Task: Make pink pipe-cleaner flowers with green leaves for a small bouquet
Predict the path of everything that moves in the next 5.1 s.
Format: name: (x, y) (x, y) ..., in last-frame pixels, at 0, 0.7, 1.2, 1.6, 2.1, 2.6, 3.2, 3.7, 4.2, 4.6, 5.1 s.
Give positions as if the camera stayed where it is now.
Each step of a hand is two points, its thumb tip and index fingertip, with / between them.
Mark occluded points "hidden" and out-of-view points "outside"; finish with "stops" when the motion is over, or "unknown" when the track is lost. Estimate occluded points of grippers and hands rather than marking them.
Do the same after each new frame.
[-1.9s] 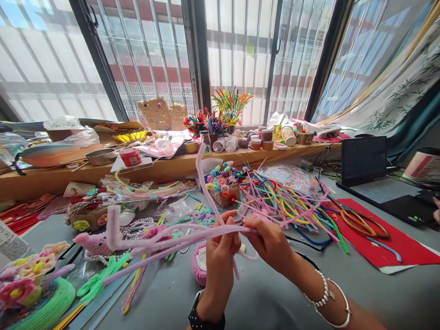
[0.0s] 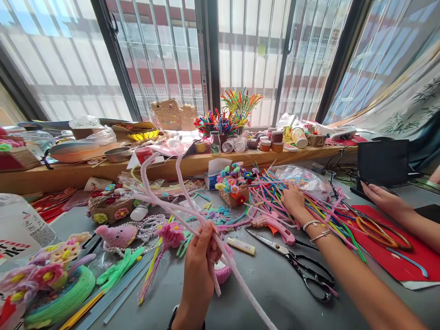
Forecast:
bunch of pale pink pipe cleaners: (196, 216) (203, 221) (240, 241) (259, 244) (263, 246) (237, 238) (157, 275) (159, 268) (182, 242) (164, 192) (199, 237)
pale pink pipe cleaner: hidden hidden hidden hidden hidden hidden hidden hidden hidden (232, 157) (244, 178)
pink pipe cleaner: hidden hidden hidden hidden (308, 251) (285, 272) (306, 201) (276, 192) (274, 199) stops
pile of multicolored pipe cleaners: (296, 202) (286, 200) (289, 200) (296, 205) stops
left hand: (211, 223)/(214, 238) (217, 223)/(220, 231) (249, 231)/(262, 256) (268, 237)/(270, 245) (277, 241)/(278, 243) (251, 235)/(256, 246) (176, 269)/(180, 284) (173, 260)/(189, 264) (195, 233)/(205, 237) (179, 198)/(181, 207) (194, 210)/(185, 202)
right hand: (283, 194)/(282, 196) (277, 176)/(277, 181) (281, 187)/(284, 193) (301, 188)/(306, 198) (298, 239)/(294, 247) (282, 266)/(286, 267) (301, 184)/(303, 188) (283, 179)/(283, 181) (225, 265)/(228, 269) (247, 184)/(242, 195) (248, 191)/(242, 200)

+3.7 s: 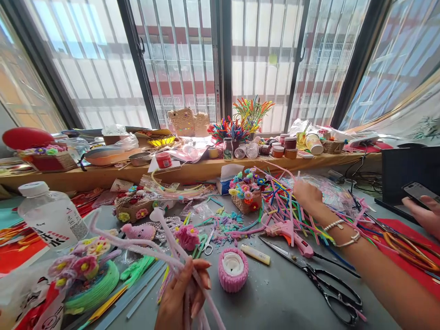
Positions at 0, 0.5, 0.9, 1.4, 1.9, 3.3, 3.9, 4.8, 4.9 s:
bunch of pale pink pipe cleaners: (181, 267) (202, 244) (186, 195) (216, 242) stops
pale pink pipe cleaner: hidden hidden (250, 163) (260, 184) (232, 212) (229, 218) (230, 221) (242, 211) (244, 212)
left hand: (194, 260)/(208, 267) (214, 235)/(223, 240) (198, 201)/(198, 210) (209, 214)/(201, 205) (221, 202)/(225, 204) (228, 211)/(235, 209) (230, 213)/(234, 218) (222, 210)/(218, 212) (226, 212)/(221, 214)
right hand: (299, 186)/(299, 189) (243, 270)/(245, 275) (265, 190)/(259, 201) (264, 197)/(258, 206) (258, 224)/(254, 233) (237, 222)/(230, 227) (236, 227)/(232, 239) (257, 212)/(253, 210) (260, 211)/(257, 211)

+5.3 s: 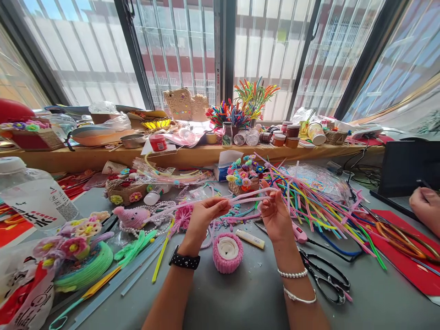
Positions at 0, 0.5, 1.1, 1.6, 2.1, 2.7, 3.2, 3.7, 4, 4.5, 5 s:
pale pink pipe cleaner: (247, 197) (249, 202) (250, 202) (250, 198) (251, 197) (257, 200) (256, 200) (252, 202) (244, 201) (234, 203) (233, 206)
left hand: (229, 202)/(229, 202) (233, 210)/(232, 210) (243, 212)/(249, 209) (244, 211)/(242, 224) (243, 213)/(245, 224) (242, 213)/(242, 206) (238, 209)/(240, 207) (236, 205)/(237, 202) (233, 203)/(230, 195) (230, 204)/(235, 195) (230, 205)/(234, 200)
right hand: (278, 193)/(274, 196) (283, 194)/(278, 195) (268, 199)/(261, 199) (244, 205)/(241, 204) (251, 201)/(247, 199) (262, 196)/(262, 193) (264, 196)/(262, 193) (257, 200)/(254, 193) (251, 203)/(244, 196) (243, 208)/(237, 205) (241, 210)/(237, 213)

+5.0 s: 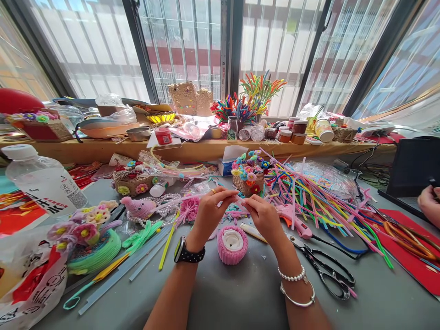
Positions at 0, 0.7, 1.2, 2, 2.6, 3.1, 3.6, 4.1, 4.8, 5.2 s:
pale pink pipe cleaner: (238, 199) (235, 202) (234, 203) (232, 201) (232, 198) (238, 197) (241, 200) (242, 199) (237, 209) (206, 192)
left hand: (235, 198)/(239, 193) (233, 198)/(235, 199) (231, 197)/(229, 189) (230, 194)/(222, 191) (228, 191)/(219, 192) (232, 194)/(231, 193) (240, 202)/(239, 203) (244, 206)/(243, 206) (241, 201)/(241, 223) (218, 200)/(215, 200)
right hand: (245, 203)/(241, 206) (243, 207)/(239, 213) (237, 214)/(233, 205) (239, 209)/(234, 216) (241, 204)/(238, 209) (248, 201)/(247, 198) (245, 202)/(243, 201) (247, 203)/(242, 197) (242, 206)/(233, 202) (259, 196)/(253, 189)

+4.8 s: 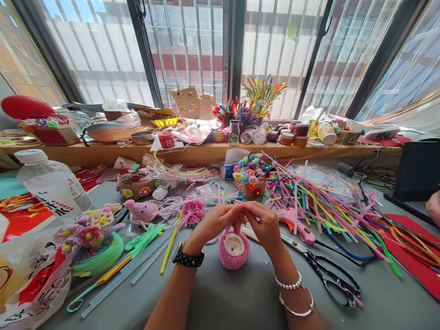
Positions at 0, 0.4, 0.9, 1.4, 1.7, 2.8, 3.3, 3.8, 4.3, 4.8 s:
pale pink pipe cleaner: (239, 213) (208, 196) (203, 189) (206, 188) (208, 187) (205, 191) (200, 188) (201, 188) (196, 187) (201, 187)
pale pink pipe cleaner: hidden (219, 197) (220, 180) (255, 201) (258, 200) (243, 214) (234, 203) (227, 208) (221, 203) (226, 202)
left hand: (243, 205)/(243, 227) (220, 203)/(217, 204) (217, 193)/(214, 189) (239, 204)/(241, 202) (223, 192)/(222, 193) (216, 188)/(218, 193) (213, 189)/(212, 185) (213, 188)/(213, 189) (209, 187)/(209, 189) (214, 188)/(214, 190)
right hand: (244, 210)/(234, 205) (261, 200)/(255, 193) (254, 200)/(248, 197) (261, 197)/(254, 199) (258, 197)/(253, 201) (253, 199)/(246, 215) (243, 206)/(234, 199) (235, 212)/(225, 211) (233, 213)/(224, 222) (238, 210)/(230, 214)

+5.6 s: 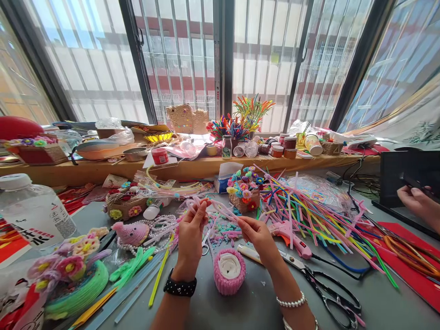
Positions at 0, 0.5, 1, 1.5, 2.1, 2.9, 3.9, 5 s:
pale pink pipe cleaner: (195, 202) (197, 206) (196, 204) (191, 206) (184, 205) (217, 210) (215, 207) (193, 204)
pale pink pipe cleaner: (224, 213) (223, 220) (221, 219) (218, 219) (225, 210) (253, 215) (252, 216) (231, 210)
left hand: (206, 206)/(206, 201) (211, 206)/(213, 206) (209, 207)/(210, 201) (206, 207)/(204, 209) (196, 206)/(194, 207) (233, 217)/(232, 216) (231, 214)/(229, 219) (210, 207)/(210, 213)
right hand: (239, 221)/(232, 223) (232, 228)/(226, 232) (232, 228)/(222, 233) (230, 231)/(222, 239) (239, 228)/(240, 207) (247, 215)/(244, 213) (250, 215)/(246, 213) (263, 211)/(261, 210)

